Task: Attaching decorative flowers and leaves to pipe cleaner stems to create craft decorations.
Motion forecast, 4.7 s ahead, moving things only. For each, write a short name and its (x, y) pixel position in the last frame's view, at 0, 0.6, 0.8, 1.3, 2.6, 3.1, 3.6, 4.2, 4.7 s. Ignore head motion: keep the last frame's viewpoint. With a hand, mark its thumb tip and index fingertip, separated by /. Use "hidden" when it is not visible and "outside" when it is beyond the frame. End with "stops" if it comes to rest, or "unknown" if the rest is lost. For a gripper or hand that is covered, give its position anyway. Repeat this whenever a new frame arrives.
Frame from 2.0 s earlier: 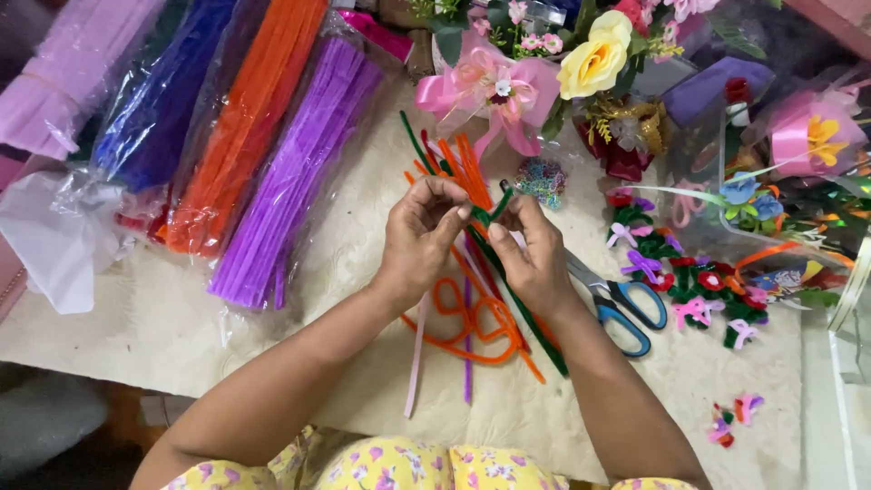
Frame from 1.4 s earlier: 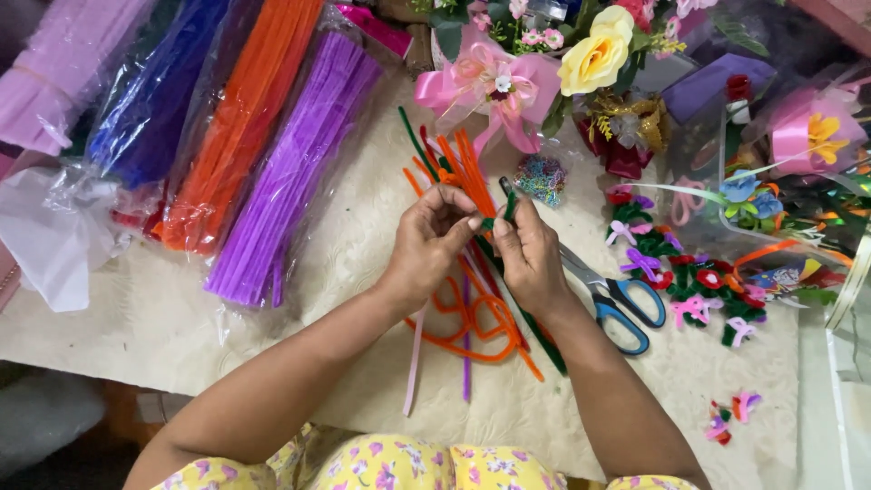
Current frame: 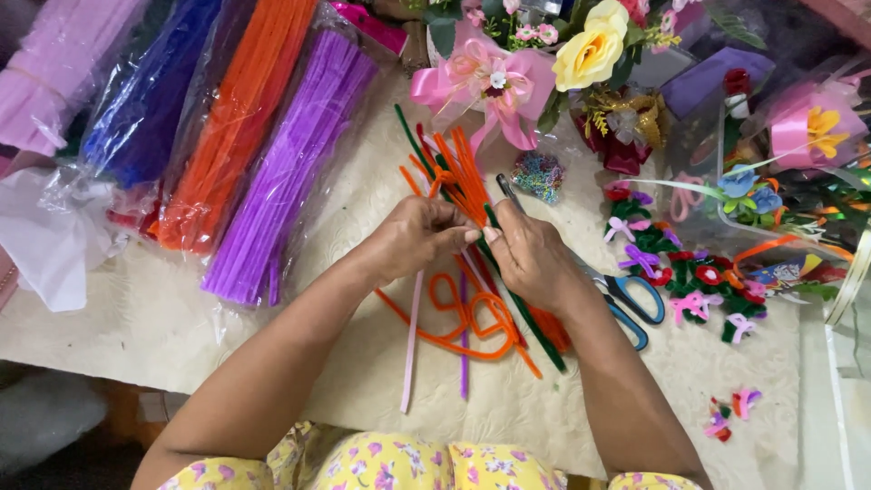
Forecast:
left hand: (474, 235)/(474, 237) (484, 223)/(484, 221) (482, 219)/(482, 214) (469, 215)/(470, 205) (469, 224)/(472, 209) (467, 222)/(477, 209) (472, 229)/(475, 221) (478, 220)/(481, 216) (475, 207)/(474, 202)
right hand: (489, 233)/(494, 234) (498, 214)/(493, 225) (505, 208)/(490, 214) (488, 221)/(479, 213) (483, 224)/(484, 221) (487, 222)/(486, 217) (490, 226)/(485, 221) (500, 220)/(491, 220) (506, 211)/(504, 209)

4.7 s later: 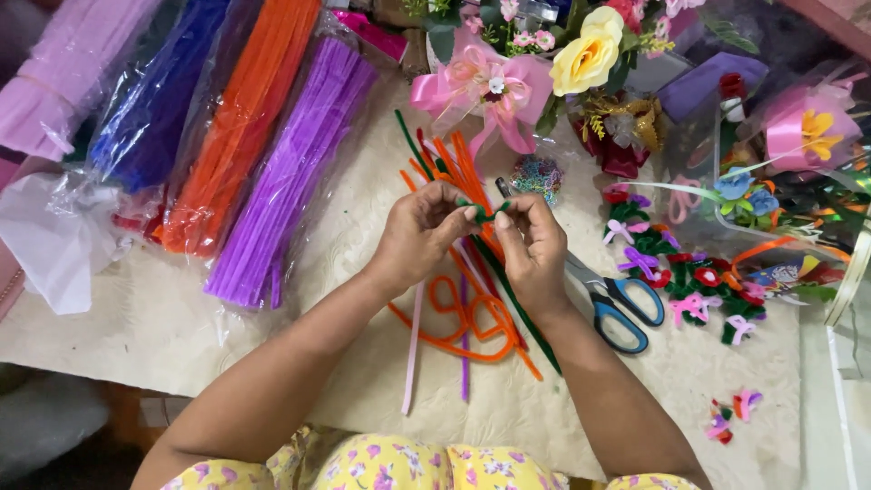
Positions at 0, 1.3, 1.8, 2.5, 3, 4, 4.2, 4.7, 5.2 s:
short green pipe cleaner piece: (483, 215) (477, 233) (481, 233) (477, 212) (475, 208) (482, 219) (482, 224) (487, 231) (481, 219)
left hand: (474, 211)/(473, 206) (477, 223)/(477, 223) (478, 225)/(480, 226) (471, 204)/(475, 202) (467, 199)/(469, 195) (482, 213)/(478, 208) (482, 217)/(481, 211) (493, 241)/(499, 213) (474, 214)/(476, 213)
right hand: (504, 214)/(503, 213) (486, 229)/(483, 232) (495, 231)/(494, 243) (499, 216)/(492, 215) (501, 221)/(486, 203) (492, 219)/(492, 214) (495, 224)/(492, 224) (500, 222)/(501, 220) (488, 221)/(486, 218)

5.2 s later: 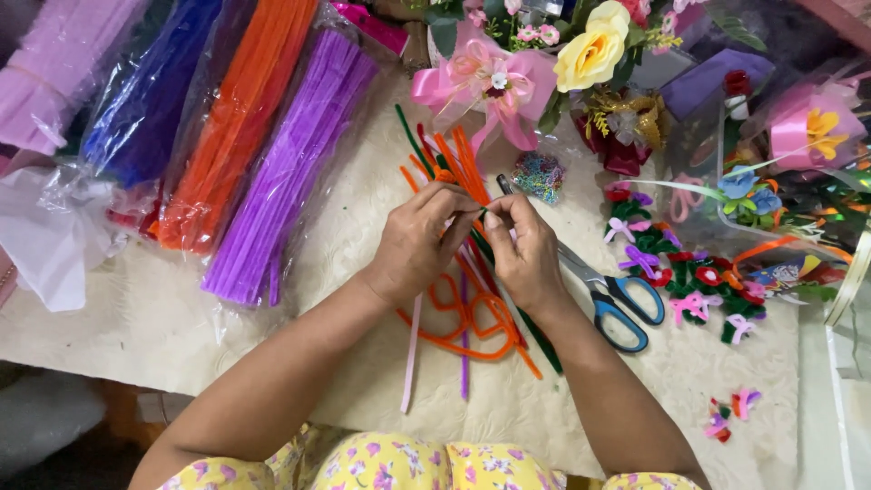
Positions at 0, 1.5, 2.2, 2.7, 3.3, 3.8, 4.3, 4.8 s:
short green pipe cleaner piece: (483, 215) (485, 240) (490, 229) (480, 245) (488, 205) (487, 209) (482, 222) (479, 221)
left hand: (476, 211)/(478, 209) (480, 240)/(480, 247) (477, 232)/(479, 242) (473, 248)/(469, 256) (479, 216)/(487, 213) (488, 226)/(494, 212) (487, 218)/(490, 218) (471, 210)/(471, 212)
right hand: (490, 217)/(488, 215) (492, 227)/(492, 241) (498, 238)/(480, 211) (489, 244)/(480, 248) (519, 220)/(498, 213) (497, 219)/(481, 221) (490, 225)/(481, 236) (482, 222)/(484, 225)

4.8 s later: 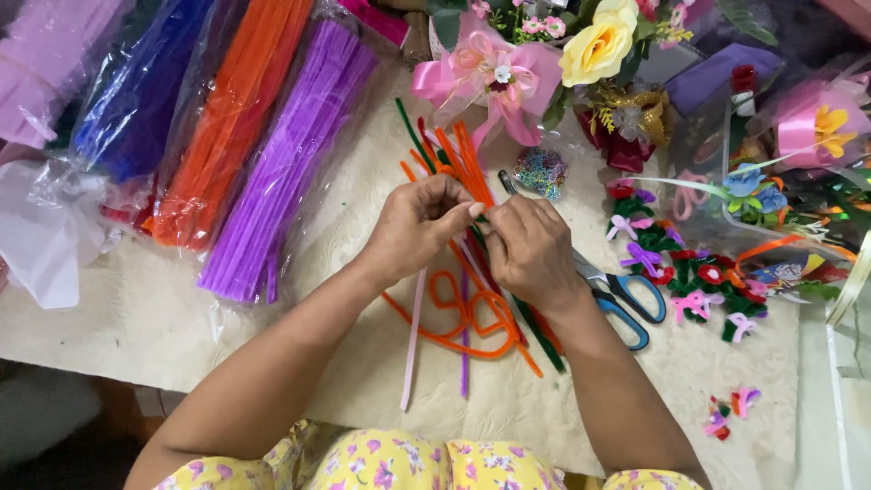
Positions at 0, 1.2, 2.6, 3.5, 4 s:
left hand: (474, 207)/(474, 208) (479, 208)/(484, 220) (476, 213)/(469, 235) (482, 204)/(477, 221) (472, 207)/(467, 213)

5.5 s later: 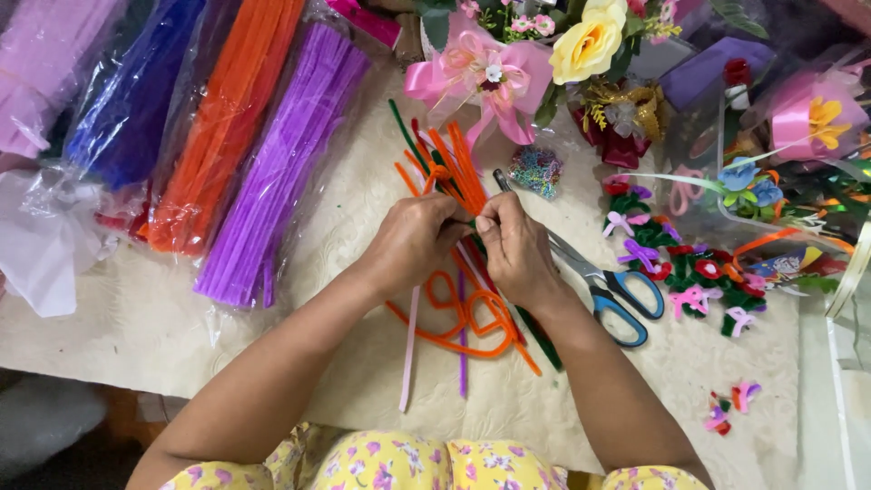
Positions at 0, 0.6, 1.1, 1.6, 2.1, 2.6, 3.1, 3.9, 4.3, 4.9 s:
short green pipe cleaner piece: (472, 223) (482, 218) (480, 220) (475, 218) (478, 211) (479, 217) (485, 211) (501, 190) (510, 187) (438, 264)
orange flower on pink pipe cleaner stem: (415, 294) (415, 294) (415, 294) (415, 294) (415, 294) (415, 294) (415, 294) (404, 284) (412, 277) (397, 275)
left hand: (462, 226)/(465, 223) (468, 222)/(469, 218) (466, 228)/(468, 232) (463, 230)/(466, 228) (467, 217)/(468, 209) (469, 230)/(469, 223) (477, 217)/(472, 206) (428, 191)/(420, 183) (441, 176)/(446, 183) (403, 172)/(415, 177)
right hand: (483, 217)/(485, 219) (501, 202)/(486, 213) (491, 218)/(476, 216) (486, 214)/(479, 220) (492, 207)/(484, 216) (486, 211)/(478, 218) (495, 208)/(486, 209) (517, 194)/(510, 191) (528, 189)/(519, 190) (445, 210)/(448, 198)

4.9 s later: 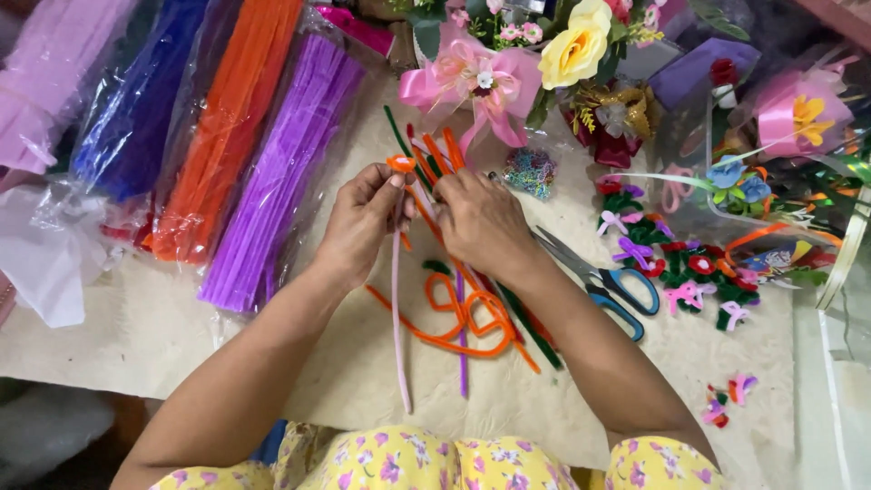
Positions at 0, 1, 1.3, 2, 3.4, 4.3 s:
orange flower on pink pipe cleaner stem: (396, 279) (386, 276) (389, 288) (390, 296) (341, 339) hidden
long green pipe cleaner: (411, 158) (495, 212) (510, 217) (533, 249) (559, 261) (570, 270)
left hand: (400, 178)/(412, 182) (395, 176)/(407, 177) (421, 196)/(422, 190) (430, 215)/(440, 203) (446, 258)/(450, 255) (447, 277)/(448, 271)
right hand: (441, 214)/(444, 202) (512, 222)/(501, 218) (497, 225)/(488, 210) (468, 227)/(468, 236) (480, 260)/(476, 265) (472, 274)/(466, 276)

